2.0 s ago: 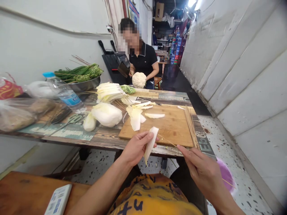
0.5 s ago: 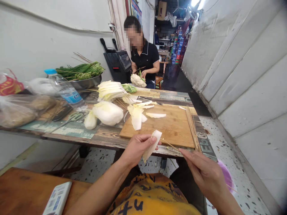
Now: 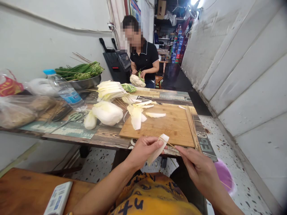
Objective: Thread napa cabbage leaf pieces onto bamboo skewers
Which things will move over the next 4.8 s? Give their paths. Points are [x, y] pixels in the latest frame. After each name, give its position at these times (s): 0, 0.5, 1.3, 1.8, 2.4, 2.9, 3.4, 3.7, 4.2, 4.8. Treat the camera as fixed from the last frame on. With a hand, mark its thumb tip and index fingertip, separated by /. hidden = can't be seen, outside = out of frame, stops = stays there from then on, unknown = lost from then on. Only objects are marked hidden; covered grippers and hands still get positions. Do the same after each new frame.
bamboo skewer: [173, 146] [178, 147] [179, 147] [179, 148] [178, 149] [179, 149] [179, 149] [179, 149] [178, 149] [174, 149]
napa cabbage leaf piece: [158, 149] [154, 146] [153, 145] [153, 144] [154, 145] [155, 145] [154, 146] [154, 146] [155, 147] [160, 152]
left hand: [164, 142]/[167, 147] [158, 134]/[159, 138] [159, 135]/[160, 139] [158, 135]/[160, 139] [159, 136]/[161, 141] [161, 139]/[162, 141] [159, 137]/[160, 141] [160, 137]/[161, 141] [160, 139]/[161, 144] [164, 143]/[166, 148]
right hand: [183, 155]/[173, 147] [191, 158]/[182, 150] [192, 157]/[181, 149] [193, 159]/[182, 151] [192, 160]/[181, 152] [192, 161]/[182, 151] [193, 161]/[182, 153] [193, 161]/[182, 153] [192, 161]/[182, 153] [185, 156]/[176, 151]

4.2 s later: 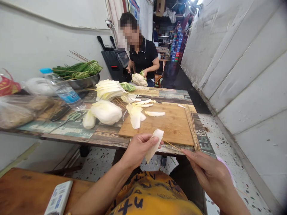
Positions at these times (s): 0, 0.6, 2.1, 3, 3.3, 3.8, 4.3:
bamboo skewer: [178, 148] [173, 148] [173, 136] [169, 145] stops
napa cabbage leaf piece: [154, 146] [159, 151] [172, 146] [170, 153] [172, 153] stops
broad napa cabbage leaf piece: [135, 116] [135, 116] [134, 111] [144, 149] [144, 144] [138, 146] [137, 145]
left hand: [159, 138]/[160, 143] [163, 142]/[165, 146] [121, 109]/[123, 107] [139, 127]/[142, 124] [143, 126]/[142, 127] stops
right hand: [191, 159]/[181, 151] [185, 154]/[175, 149] [184, 148]/[179, 146] [183, 155]/[175, 151] [185, 155]/[176, 150] [185, 155]/[177, 151] [185, 156]/[179, 154]

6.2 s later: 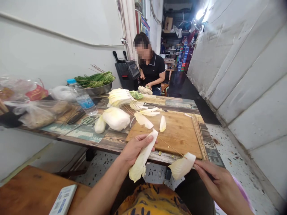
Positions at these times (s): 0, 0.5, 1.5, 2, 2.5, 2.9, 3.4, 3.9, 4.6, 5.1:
napa cabbage leaf piece: [182, 166] [182, 167] [176, 162] [172, 158] [186, 164] [185, 167] [184, 166] [183, 167] [184, 167] [181, 167]
broad napa cabbage leaf piece: [143, 157] [148, 154] [153, 152] [158, 157] [149, 151] [149, 152] [148, 152] [147, 151] [149, 149] [150, 149]
left hand: [155, 136]/[156, 141] [156, 137]/[158, 142] [162, 141]/[164, 147] [165, 143]/[166, 149] [156, 135]/[156, 138] [154, 134]/[154, 137] [153, 134]/[153, 136] [152, 133]/[152, 136] [155, 135]/[155, 137] [156, 137]/[156, 138]
right hand: [197, 166]/[187, 162] [196, 166]/[187, 161] [188, 162]/[180, 159] [184, 156]/[176, 155] [200, 165]/[191, 159] [200, 167]/[191, 162] [200, 167]/[190, 162] [199, 167]/[189, 162] [198, 168]/[188, 162] [195, 166]/[186, 160]

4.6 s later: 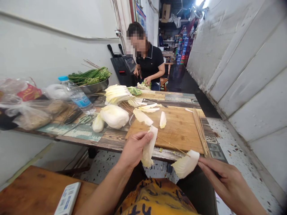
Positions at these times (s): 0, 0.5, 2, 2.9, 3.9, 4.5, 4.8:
bamboo skewer: [182, 151] [180, 150] [183, 153] [184, 155] [187, 157] [185, 155] [180, 153]
napa cabbage leaf piece: [186, 164] [183, 163] [190, 167] [190, 169] [193, 170] [189, 169] [182, 167]
broad napa cabbage leaf piece: [149, 147] [150, 147] [151, 158] [150, 158] [151, 152] [152, 151] [155, 155]
left hand: [155, 133]/[156, 135] [157, 134]/[156, 135] [156, 136]/[154, 140] [156, 137]/[154, 142] [156, 140]/[156, 144] [158, 139]/[158, 143] [162, 142]/[161, 147]
right hand: [201, 165]/[190, 158] [197, 162]/[188, 157] [207, 170]/[198, 167] [207, 171]/[194, 165] [211, 174]/[198, 166] [204, 169]/[194, 167] [198, 164]/[187, 160]

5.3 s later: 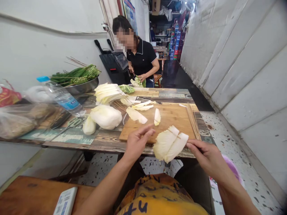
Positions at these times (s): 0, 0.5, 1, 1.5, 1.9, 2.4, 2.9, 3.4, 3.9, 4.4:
bamboo skewer: [177, 136] [191, 130] [191, 133] [192, 135] [184, 139] [185, 142] [185, 144] [188, 146] [186, 144] [178, 139]
napa cabbage leaf piece: [176, 148] [191, 146] [194, 149] [194, 149] [187, 152] [189, 155] [190, 157] [192, 162] [190, 159] [181, 151]
broad napa cabbage leaf piece: [165, 143] [180, 139] [182, 141] [182, 141] [175, 145] [176, 147] [178, 149] [178, 154] [177, 151] [172, 148]
small napa cabbage leaf piece: [157, 117] [157, 117] [162, 118] [166, 118] [168, 133] [170, 140] hidden hidden hidden [174, 147]
left hand: [154, 131]/[156, 126] [161, 115]/[156, 113] [166, 121]/[163, 117] [161, 117]/[164, 117] [160, 123]/[161, 121] [158, 124]/[158, 123] [159, 126]/[160, 126] [162, 129]/[161, 129] [164, 130]/[164, 131] [169, 134]/[170, 135]
right hand: [188, 145]/[180, 144] [204, 147]/[198, 145] [205, 151]/[200, 147] [206, 153]/[200, 148] [199, 153]/[191, 149] [201, 156]/[191, 151] [203, 158]/[192, 151] [205, 160]/[194, 154] [202, 156]/[191, 152] [191, 148]/[182, 145]

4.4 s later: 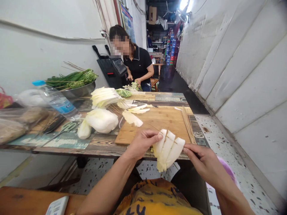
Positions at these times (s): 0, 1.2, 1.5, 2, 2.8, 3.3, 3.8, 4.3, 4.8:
bamboo skewer: [173, 140] [182, 152] [182, 152] [182, 150] [177, 149] [178, 138] [178, 139] [174, 144] [175, 145]
napa cabbage leaf piece: [175, 152] [190, 165] [190, 166] [188, 165] [181, 165] [180, 153] [181, 152] [179, 156] [179, 158]
broad napa cabbage leaf piece: [166, 149] [176, 159] [176, 160] [174, 158] [167, 160] [169, 151] [169, 150] [167, 156] [167, 156]
small napa cabbage leaf piece: [159, 143] [150, 141] [150, 140] [151, 141] [155, 145] [167, 138] [167, 138] [164, 144] [165, 144]
long napa cabbage leaf piece: [132, 119] [132, 119] [132, 119] [132, 119] [132, 119] [132, 119] [137, 128] [143, 140] [142, 142]
left hand: [163, 136]/[164, 137] [152, 134]/[153, 134] [153, 135]/[153, 134] [155, 136]/[154, 135] [157, 139]/[158, 143] [135, 127]/[137, 121] [142, 122]/[144, 124] [147, 128]/[149, 129] [145, 129]/[148, 130]
right hand: [184, 149]/[176, 147] [201, 163]/[190, 158] [201, 164]/[189, 159] [199, 162]/[188, 158] [191, 159]/[181, 157] [190, 150]/[183, 149] [191, 150]/[183, 149] [187, 154]/[180, 153] [188, 155]/[180, 153]

